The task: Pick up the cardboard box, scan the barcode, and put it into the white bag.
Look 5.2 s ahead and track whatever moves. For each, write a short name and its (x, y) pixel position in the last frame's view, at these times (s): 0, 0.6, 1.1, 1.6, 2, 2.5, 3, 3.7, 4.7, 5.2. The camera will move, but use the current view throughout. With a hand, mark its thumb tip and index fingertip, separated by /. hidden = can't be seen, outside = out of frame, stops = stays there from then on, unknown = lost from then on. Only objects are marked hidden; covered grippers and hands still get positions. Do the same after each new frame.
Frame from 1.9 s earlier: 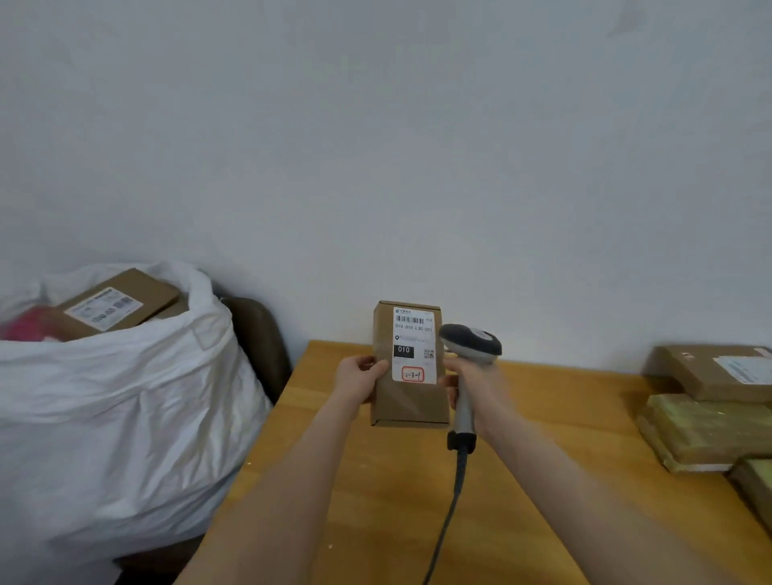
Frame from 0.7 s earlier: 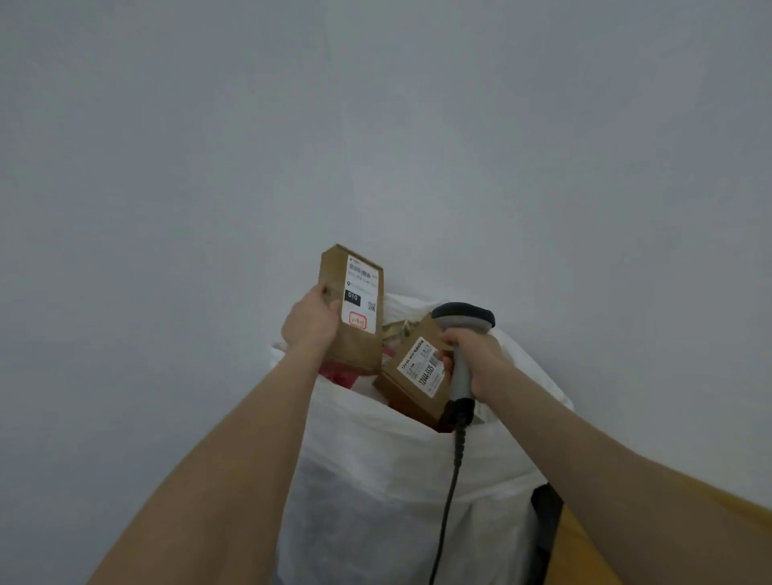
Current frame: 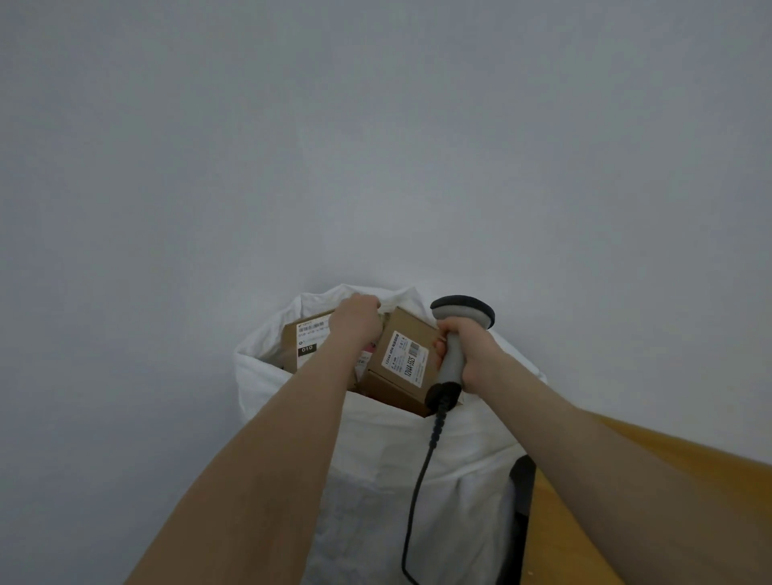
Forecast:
gray corded barcode scanner: (460, 326) (724, 547) outside hidden hidden hidden hidden hidden outside outside
left hand: (373, 315)/(377, 306) (604, 397)/(606, 374) outside outside unknown
right hand: (433, 330)/(437, 334) (669, 520)/(686, 545) outside unknown

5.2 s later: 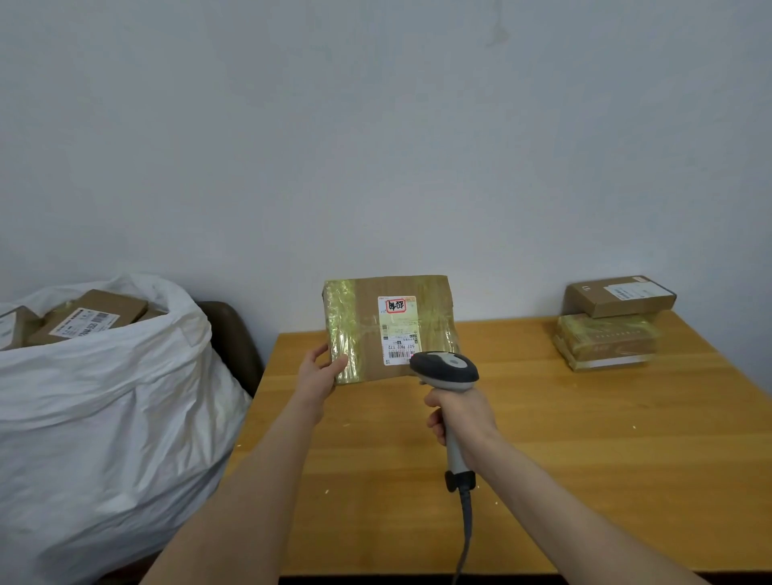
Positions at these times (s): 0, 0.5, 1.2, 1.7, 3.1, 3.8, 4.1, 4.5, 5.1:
gray corded barcode scanner: (446, 385) (446, 380) (289, 320) (88, 276) (166, 332) (413, 394) (539, 397) (642, 367) (672, 350)
wide box with yellow tape: (391, 328) (382, 323) (239, 294) (12, 257) (97, 328) stops
left hand: (348, 361)/(332, 348) (343, 358)/(323, 346) (177, 334)/(161, 331) outside (92, 304)/(102, 295) (351, 363)/(357, 348) (458, 368)/(464, 356) (555, 352)/(554, 340) (604, 353)/(574, 309)
right hand: (426, 405)/(425, 408) (426, 403)/(425, 406) (266, 339)/(270, 341) (69, 292)/(66, 298) (144, 329)/(147, 338) (388, 398)/(390, 408) (514, 402)/(513, 409) (617, 369)/(616, 375) (650, 351)/(651, 356)

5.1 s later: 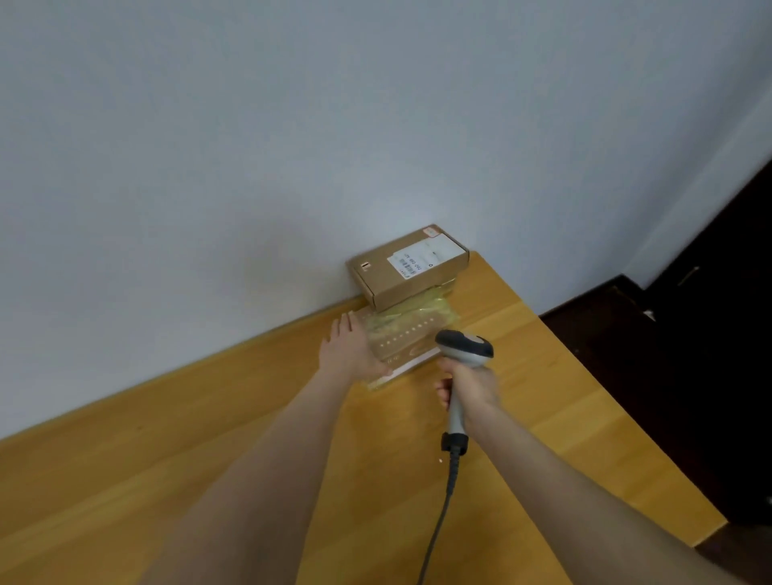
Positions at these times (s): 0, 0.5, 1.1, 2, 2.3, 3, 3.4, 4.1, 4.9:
gray corded barcode scanner: (463, 361) (462, 365) (253, 493) (230, 532) (152, 550) (142, 543) outside outside outside
narrow tape-wrapped box: (405, 341) (385, 371) (225, 473) (182, 500) (134, 519) (114, 530) outside outside outside
left hand: (391, 371)/(349, 309) (372, 388)/(345, 370) (166, 505)/(173, 485) (126, 564)/(116, 511) (98, 567)/(98, 552) outside/(47, 573) outside outside outside
right hand: (439, 367)/(439, 377) (432, 367)/(433, 377) (209, 503)/(220, 501) (192, 543)/(195, 545) (98, 582)/(123, 564) outside/(99, 573) outside outside outside

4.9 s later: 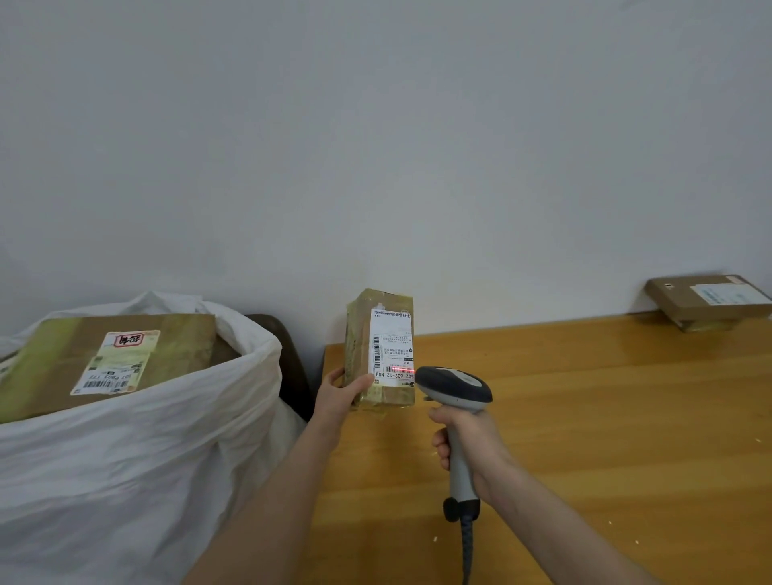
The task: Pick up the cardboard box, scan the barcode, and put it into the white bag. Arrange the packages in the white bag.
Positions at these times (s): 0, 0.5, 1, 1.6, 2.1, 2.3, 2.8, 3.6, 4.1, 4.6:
gray corded barcode scanner: (455, 403) (465, 405) (401, 343) (135, 316) (71, 319) (85, 319) (131, 292) (92, 239) (116, 264) (91, 242)
narrow tape-wrapped box: (380, 349) (383, 348) (332, 301) outside outside (11, 355) outside outside stops
large white bag: (139, 476) (139, 476) (139, 476) (139, 476) (139, 476) (139, 476) (139, 476) (139, 476) (113, 312) outside
left hand: (374, 379)/(348, 369) (378, 379)/(346, 369) (320, 334)/(292, 333) outside outside (4, 359)/outside (10, 353)/outside (17, 268)/(20, 279) (95, 324)/(90, 333) (30, 258)/(36, 264)
right hand: (426, 417)/(424, 422) (435, 421)/(438, 428) (369, 355)/(371, 360) (99, 335)/(105, 345) (40, 331)/(66, 328) (55, 333)/(78, 332) (94, 307)/(117, 311) (63, 250)/(94, 258) (93, 273)/(112, 281) (63, 251)/(90, 258)

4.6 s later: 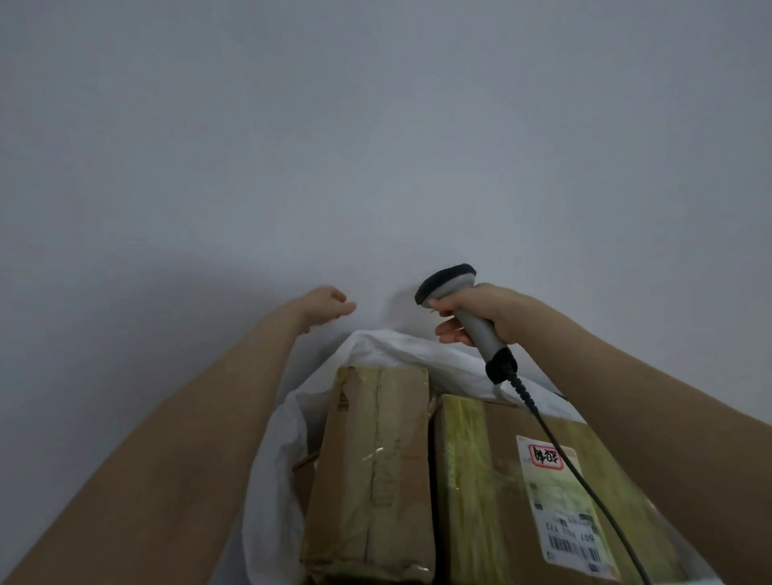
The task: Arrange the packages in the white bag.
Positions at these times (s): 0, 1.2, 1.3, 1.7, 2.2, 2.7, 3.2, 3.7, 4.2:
gray corded barcode scanner: (455, 298) (455, 439) (454, 459) (462, 522) (641, 547) outside outside (671, 425) (706, 350)
large white bag: (277, 495) outside outside outside outside outside outside outside outside
left hand: (353, 300)/(344, 303) (293, 514)/(280, 547) (288, 527)/(271, 555) (276, 557)/(273, 578) outside/(232, 552) outside/(732, 562) (741, 517)/(738, 552) (539, 363)/(526, 345) (525, 305)/(513, 298)
right hand: (427, 307)/(440, 315) (427, 478)/(435, 451) (420, 506)/(431, 467) (419, 558)/(447, 524) outside/(583, 555) outside outside (643, 437)/(651, 442) (680, 387)/(679, 369)

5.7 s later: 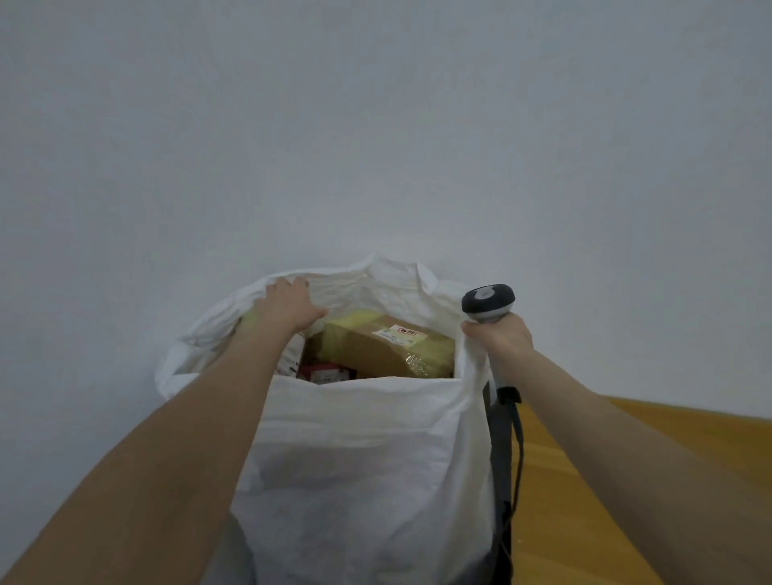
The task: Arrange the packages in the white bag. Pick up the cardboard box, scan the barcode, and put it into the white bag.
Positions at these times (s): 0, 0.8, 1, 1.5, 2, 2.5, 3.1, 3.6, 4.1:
gray corded barcode scanner: (490, 311) (436, 310) (454, 298) (528, 361) (768, 543) outside outside outside outside
narrow tape-wrapped box: (275, 344) (272, 328) (272, 328) (272, 328) (272, 328) hidden hidden hidden hidden
large white bag: (356, 458) (318, 471) (315, 470) (317, 492) stops
left hand: (324, 307)/(299, 284) (200, 341)/(195, 335) (188, 341)/(176, 331) (363, 303)/(360, 275) (623, 418)/(630, 386) outside outside outside outside
right hand: (462, 323)/(479, 323) (418, 332)/(426, 328) (436, 329)/(444, 321) (489, 355)/(497, 373) (701, 512)/(723, 557) outside outside outside outside

